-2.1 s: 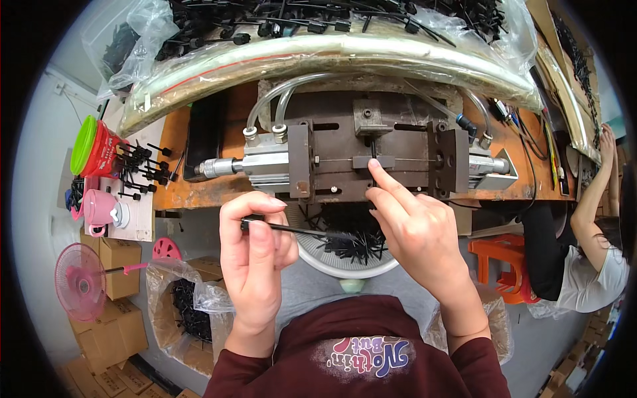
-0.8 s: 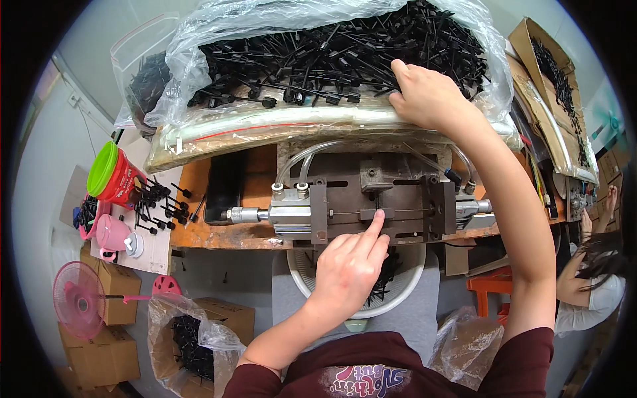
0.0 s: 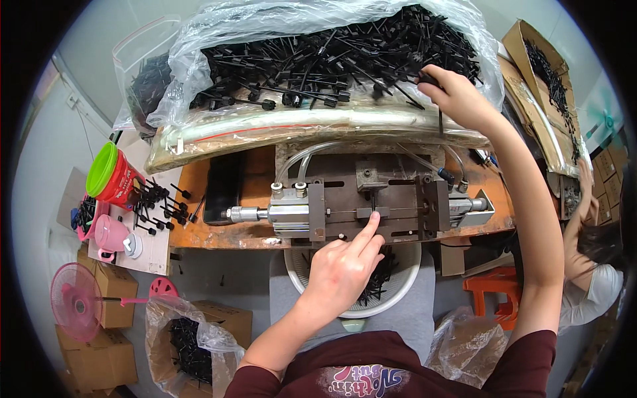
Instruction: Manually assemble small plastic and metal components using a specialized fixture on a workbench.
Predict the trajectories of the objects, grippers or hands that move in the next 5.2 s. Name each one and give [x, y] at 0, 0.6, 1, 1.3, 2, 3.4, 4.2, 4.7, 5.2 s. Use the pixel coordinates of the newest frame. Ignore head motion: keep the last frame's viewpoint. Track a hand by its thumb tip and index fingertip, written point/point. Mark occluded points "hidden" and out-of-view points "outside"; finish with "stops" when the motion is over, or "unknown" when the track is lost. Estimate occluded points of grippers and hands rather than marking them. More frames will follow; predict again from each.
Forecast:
bunch of black plastic stems: [434, 90] [459, 66] [442, 48] [475, 48] [415, 244] [442, 250] [431, 252] [406, 272] [423, 264]
left hand: [377, 260]/[376, 245] [405, 295]/[404, 261] [399, 292]/[398, 264] [396, 283]/[393, 259] [393, 259]/[402, 234] [373, 262]/[376, 244] [376, 258]/[378, 240] [391, 282]/[396, 260] [373, 263]/[377, 245]
right hand: [417, 85]/[420, 78] [454, 68]/[453, 59] [432, 50]/[434, 43] [463, 47]/[453, 50] [414, 234]/[390, 223] [452, 234]/[434, 210] [435, 244]/[420, 222] [399, 269]/[381, 251] [418, 256]/[405, 233]

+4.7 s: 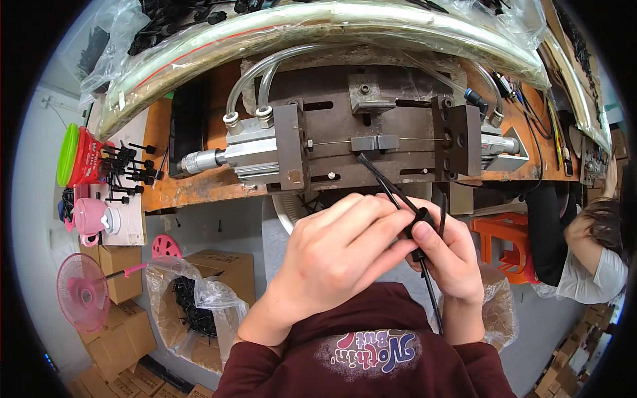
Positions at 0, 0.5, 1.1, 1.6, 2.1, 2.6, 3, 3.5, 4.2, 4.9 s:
bunch of black plastic stems: [420, 229] [443, 219] [446, 219] [421, 246] [471, 233] [481, 240] [468, 241] [470, 246] [451, 296] [471, 275]
black plastic stem with cap: hidden hidden hidden [378, 178] [377, 139] [375, 137] hidden hidden hidden hidden
left hand: [401, 241]/[409, 215] [377, 212]/[382, 189] [382, 207]/[383, 183] [399, 230]/[401, 200] [376, 211]/[384, 187] [372, 210]/[374, 188] [170, 130]/[156, 127] [212, 110]/[169, 87] [400, 297]/[387, 250] [403, 266]/[407, 234]
right hand: [412, 225]/[388, 197] [438, 209]/[420, 173] [436, 208]/[426, 172] [396, 236]/[398, 181] [494, 199]/[457, 207] [515, 210]/[486, 219] [497, 227]/[486, 224] [502, 239]/[486, 223] [408, 290]/[465, 275] [418, 263]/[484, 245]

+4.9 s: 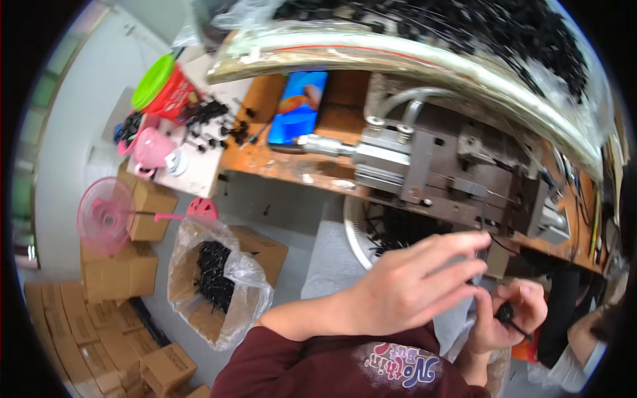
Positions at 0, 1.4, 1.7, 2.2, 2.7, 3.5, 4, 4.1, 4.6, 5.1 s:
black plastic stem with cap: [481, 244] [465, 205] hidden hidden hidden hidden hidden hidden hidden hidden
black plastic stem with cap: hidden hidden hidden [437, 256] [457, 182] [464, 176] hidden hidden hidden hidden
black plastic stem with cap: hidden hidden hidden [519, 308] [528, 306] [500, 296] [472, 250] [473, 258] [469, 266] [470, 275]
left hand: [463, 292]/[477, 265] [479, 308]/[508, 274] [468, 310]/[493, 277] [433, 246]/[453, 238] [440, 243]/[451, 226] [446, 245]/[457, 222] [446, 288]/[471, 278] [448, 291]/[472, 283] [443, 297]/[464, 291] [441, 302]/[460, 296]
right hand: [469, 295]/[524, 292] [538, 308]/[531, 293] [530, 320]/[526, 293] [518, 290]/[506, 268] [523, 292]/[512, 278] [525, 281]/[488, 282] [576, 258]/[583, 239] [585, 237]/[588, 219] [565, 239]/[564, 218] [561, 251]/[558, 227]

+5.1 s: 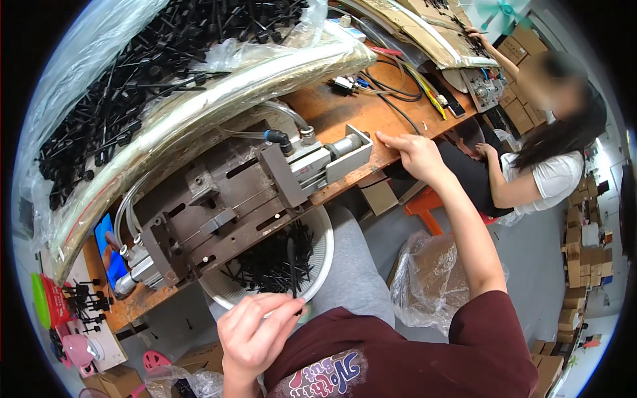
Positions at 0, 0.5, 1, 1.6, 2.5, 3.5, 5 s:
black plastic stem with cap: [294, 275] [222, 213] [223, 206] [233, 226] hidden hidden hidden
bunch of black plastic stems: hidden hidden hidden hidden [201, 54] [322, 222] [334, 230]
left hand: [295, 312]/[294, 301] [255, 266]/[243, 253] [255, 259]/[243, 246] [266, 280]/[255, 268] [195, 298]/[174, 222] [256, 263]/[243, 248] [253, 262]/[243, 248]
right hand: [406, 146]/[383, 134] [380, 171]/[375, 144] [244, 145]/[280, 151] [208, 73]/[206, 51] [198, 80]/[199, 74] [297, 236]/[303, 220] [314, 236]/[327, 225]

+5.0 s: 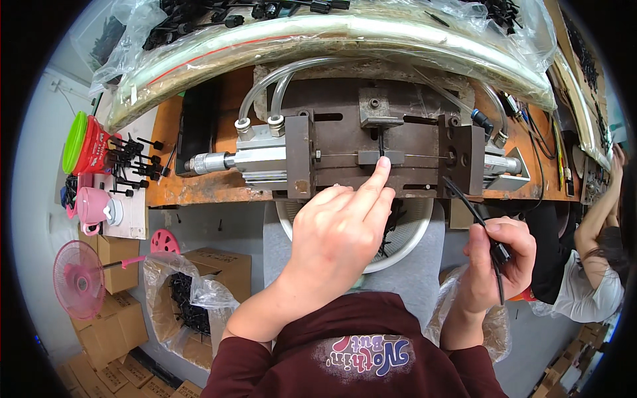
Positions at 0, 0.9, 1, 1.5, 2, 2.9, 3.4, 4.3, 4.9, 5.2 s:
black plastic stem with cap: hidden [382, 151] [382, 148] [382, 167] hidden hidden hidden hidden hidden hidden
black plastic stem with cap: hidden [475, 230] [470, 232] [448, 228] [375, 152] [368, 167] hidden hidden hidden hidden
left hand: [378, 216]/[381, 197] [378, 223]/[386, 200] [379, 218]/[384, 197] [394, 237]/[396, 212] [374, 228]/[383, 205] [367, 229]/[369, 211] [355, 268]/[366, 229] [335, 264]/[325, 225] [328, 259]/[325, 229] [321, 245]/[323, 225]
right hand: [462, 229]/[489, 230] [455, 228]/[461, 209] [451, 237]/[456, 218] [441, 224]/[441, 230] [423, 223]/[412, 214] [372, 282]/[375, 281] [375, 270]/[378, 267] [372, 277]/[376, 274] [370, 270]/[375, 269] [370, 271]/[370, 268]

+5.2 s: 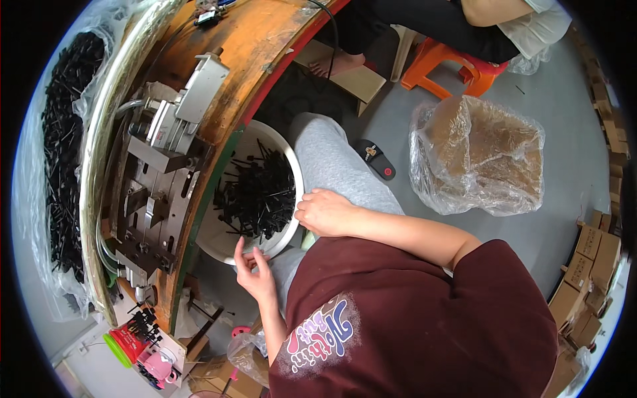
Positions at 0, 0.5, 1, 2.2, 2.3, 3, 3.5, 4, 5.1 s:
small black plastic piece: hidden hidden hidden [81, 144] [76, 136] [169, 284] [213, 255] [201, 255] [177, 259]
thin metal pick tool: [147, 306] [147, 306] [147, 306] [147, 306] [147, 306] [147, 306] [147, 301] [178, 311] [216, 271]
left hand: [256, 249]/[241, 237] [294, 246]/[278, 232] [303, 244]/[296, 232] [290, 245]/[270, 230] [290, 247]/[271, 232] [174, 294]/[160, 298] [161, 302]/[155, 302] [192, 308]/[172, 305] [236, 284]/[221, 276]

